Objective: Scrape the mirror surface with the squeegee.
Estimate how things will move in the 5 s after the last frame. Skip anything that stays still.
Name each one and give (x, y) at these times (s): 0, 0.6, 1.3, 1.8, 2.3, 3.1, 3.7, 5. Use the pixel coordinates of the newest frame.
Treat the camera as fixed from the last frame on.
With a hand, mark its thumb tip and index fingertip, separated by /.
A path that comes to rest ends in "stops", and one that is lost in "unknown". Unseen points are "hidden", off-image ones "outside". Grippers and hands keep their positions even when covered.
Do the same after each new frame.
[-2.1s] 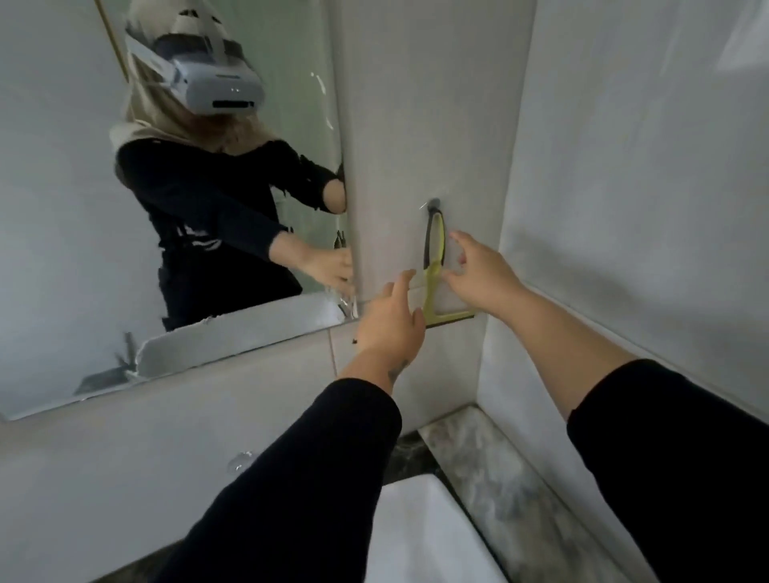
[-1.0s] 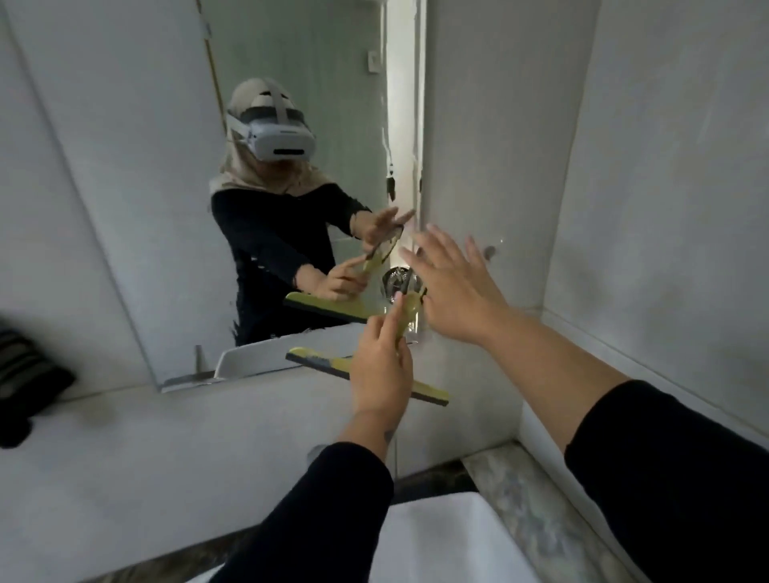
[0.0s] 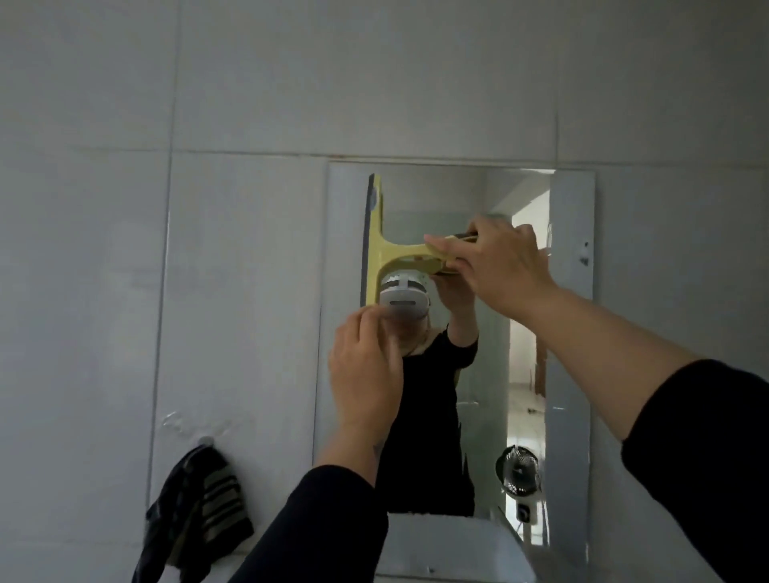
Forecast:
yellow-green squeegee: (394, 251) (357, 186) (481, 182) (561, 200) (466, 238) (489, 249) (542, 300) (469, 309)
left hand: (394, 332)/(386, 307) (416, 334)/(359, 280) (416, 333)/(358, 281) (417, 333)/(358, 282) (409, 348)/(344, 303) (411, 370)/(338, 327) (413, 373)/(340, 328) (401, 384)/(340, 338)
right hand: (450, 249)/(427, 227) (405, 188)/(377, 166) (521, 207)/(498, 176) (567, 236)/(570, 199) (457, 270)/(473, 231) (526, 283)/(499, 250) (539, 338)/(543, 300) (510, 336)/(478, 306)

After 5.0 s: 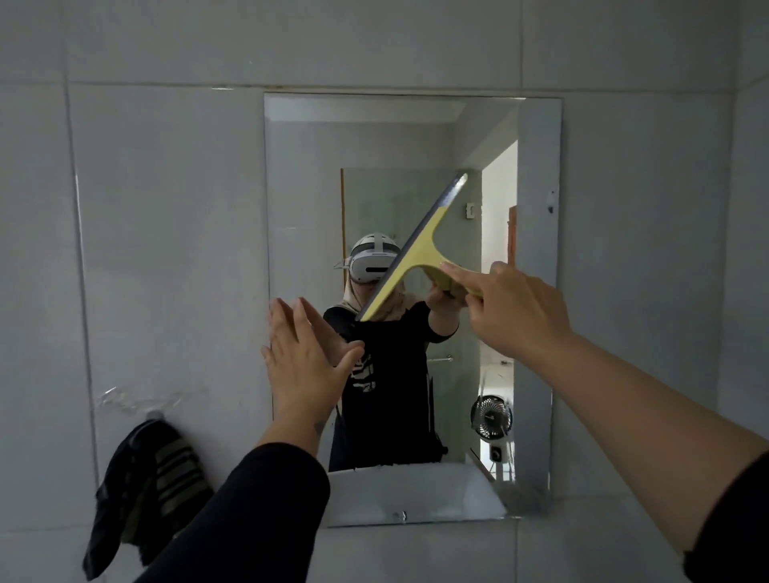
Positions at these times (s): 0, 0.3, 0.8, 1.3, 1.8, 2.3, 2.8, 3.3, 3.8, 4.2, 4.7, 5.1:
yellow-green squeegee: (427, 254) (491, 258) (455, 304) (328, 337) (438, 328) (502, 365) (389, 386) (376, 419) (490, 399) (491, 455) (346, 480) (352, 503)
left hand: (361, 341)/(291, 296) (361, 346)/(293, 297) (335, 319)/(286, 298) (287, 322)/(254, 300) (335, 346)/(306, 315) (343, 359)/(313, 324) (312, 356)/(287, 321) (311, 380)/(275, 326) (326, 386)/(281, 328) stops
right hand: (471, 281)/(437, 251) (517, 304)/(500, 261) (454, 350)/(458, 303) (364, 382)/(335, 335) (483, 364)/(448, 326) (506, 414)/(504, 365) (386, 440)/(395, 387) (425, 489)/(391, 435) (511, 461)/(502, 410) (479, 512)/(489, 465) (347, 548)/(350, 490) (398, 568)/(366, 503)

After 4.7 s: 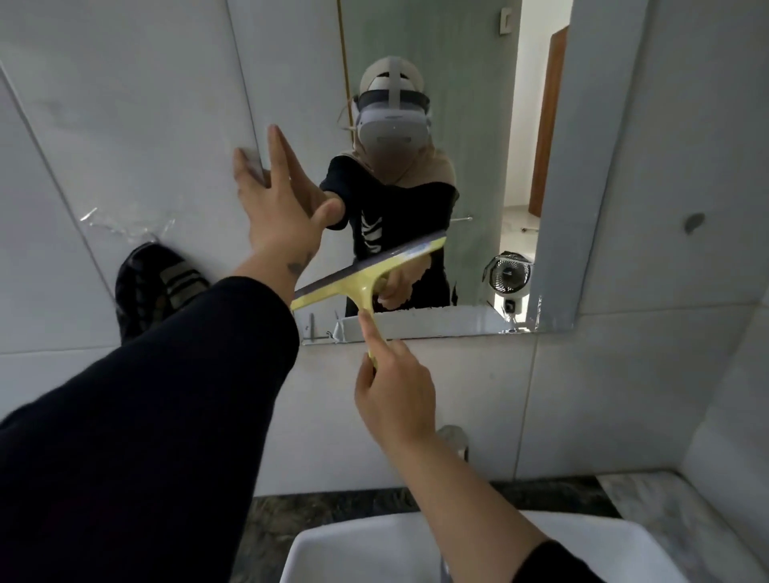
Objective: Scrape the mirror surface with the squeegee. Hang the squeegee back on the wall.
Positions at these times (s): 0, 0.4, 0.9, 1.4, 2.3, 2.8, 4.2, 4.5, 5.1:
yellow-green squeegee: (362, 290) (369, 316) (436, 310) (528, 321) (575, 411) (731, 412) (683, 320) (678, 316) (691, 316)
left hand: (331, 200)/(262, 125) (328, 201)/(262, 123) (373, 310)/(329, 253) (411, 316)/(385, 258) (482, 361)/(471, 301) (665, 399)/(702, 361) (638, 347)/(676, 289) (649, 352)/(669, 306) (407, 348)/(413, 334)
right hand: (367, 349)/(366, 299) (419, 366)/(384, 312) (480, 354)/(445, 309) (536, 376)/(523, 326) (587, 448)/(602, 375) (722, 428)/(705, 378) (673, 250)/(697, 229) (667, 276)/(708, 248) (450, 322)/(454, 318)

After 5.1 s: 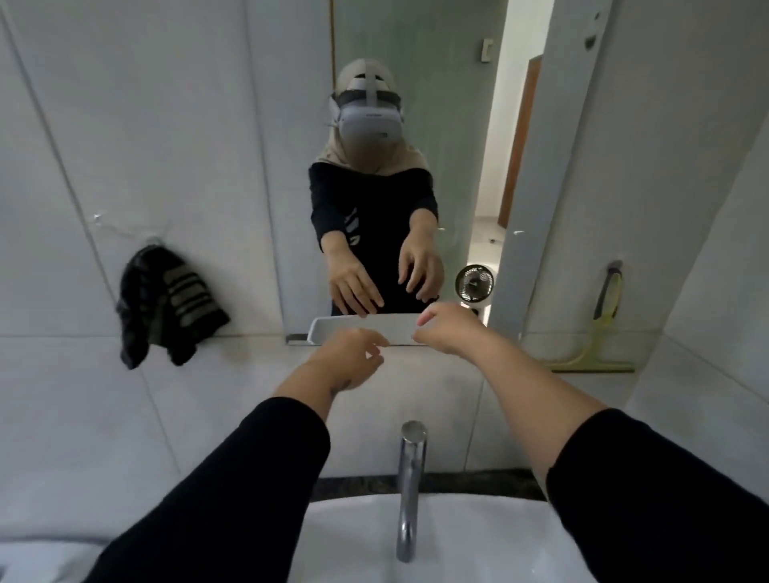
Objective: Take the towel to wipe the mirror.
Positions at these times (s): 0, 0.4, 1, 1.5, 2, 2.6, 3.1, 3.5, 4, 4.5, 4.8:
dark striped towel: (168, 304) (150, 285) (155, 301) (181, 230) (301, 152) (339, 46) outside outside outside outside outside
left hand: (380, 354)/(386, 342) (184, 306)/(179, 286) (138, 289)/(130, 270) (185, 188)/(176, 181) (317, 110)/(332, 99) (295, 22)/(304, 6) (318, 64)/outside (320, 67)/outside (323, 73)/outside (326, 75)/outside (327, 79)/outside
right hand: (418, 335)/(421, 332) (237, 300)/(233, 289) (161, 263)/(170, 264) (186, 155)/(186, 155) (330, 94)/(338, 41) outside outside outside outside outside outside

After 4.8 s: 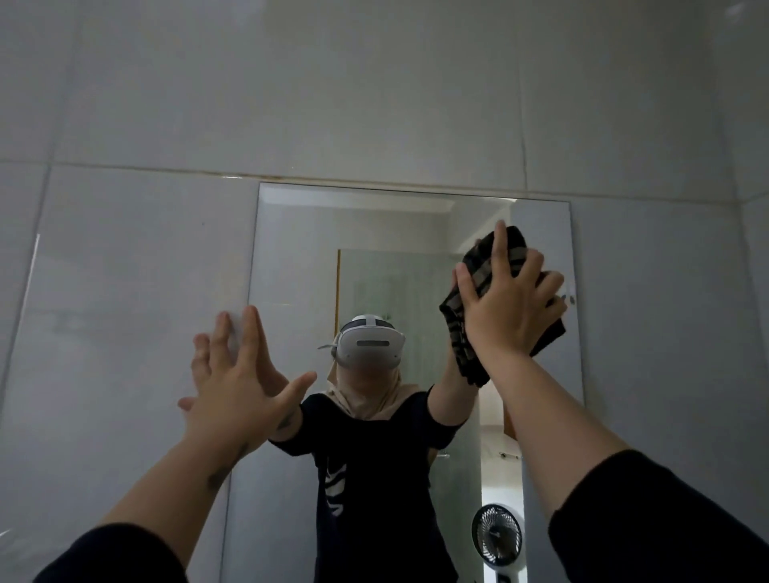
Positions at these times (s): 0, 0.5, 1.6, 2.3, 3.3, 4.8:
dark striped towel: (496, 303) (311, 302) (548, 407) (405, 407) (401, 525) outside
left hand: (315, 375)/(244, 304) (258, 424)/(192, 371) (251, 449)/(194, 400) (255, 447)/(195, 399) outside/(188, 524) outside
right hand: (465, 263)/(505, 225) (257, 300)/(271, 241) (512, 369)/(549, 330) (351, 397)/(373, 345) (351, 519)/(362, 460) outside

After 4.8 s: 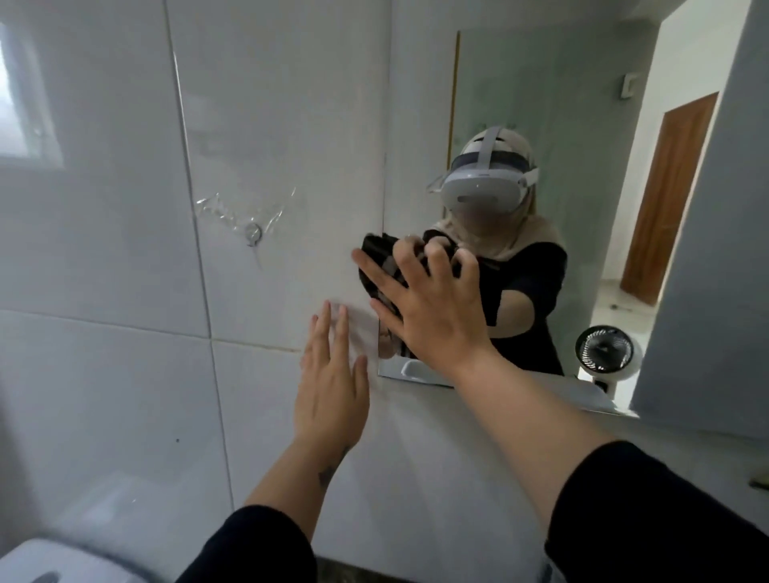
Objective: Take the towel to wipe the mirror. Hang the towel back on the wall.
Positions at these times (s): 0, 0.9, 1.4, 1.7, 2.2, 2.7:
dark striped towel: (421, 286) (634, 387) outside outside (519, 266) (255, 267)
left hand: (360, 349)/(337, 301) (451, 385)/(368, 322) (646, 365)/(636, 300) outside (474, 162)/(482, 157) (219, 185)/(233, 186)
right hand: (377, 292)/(364, 238) (591, 369)/(617, 322) outside outside (553, 153)/(521, 139) (258, 193)/(252, 188)

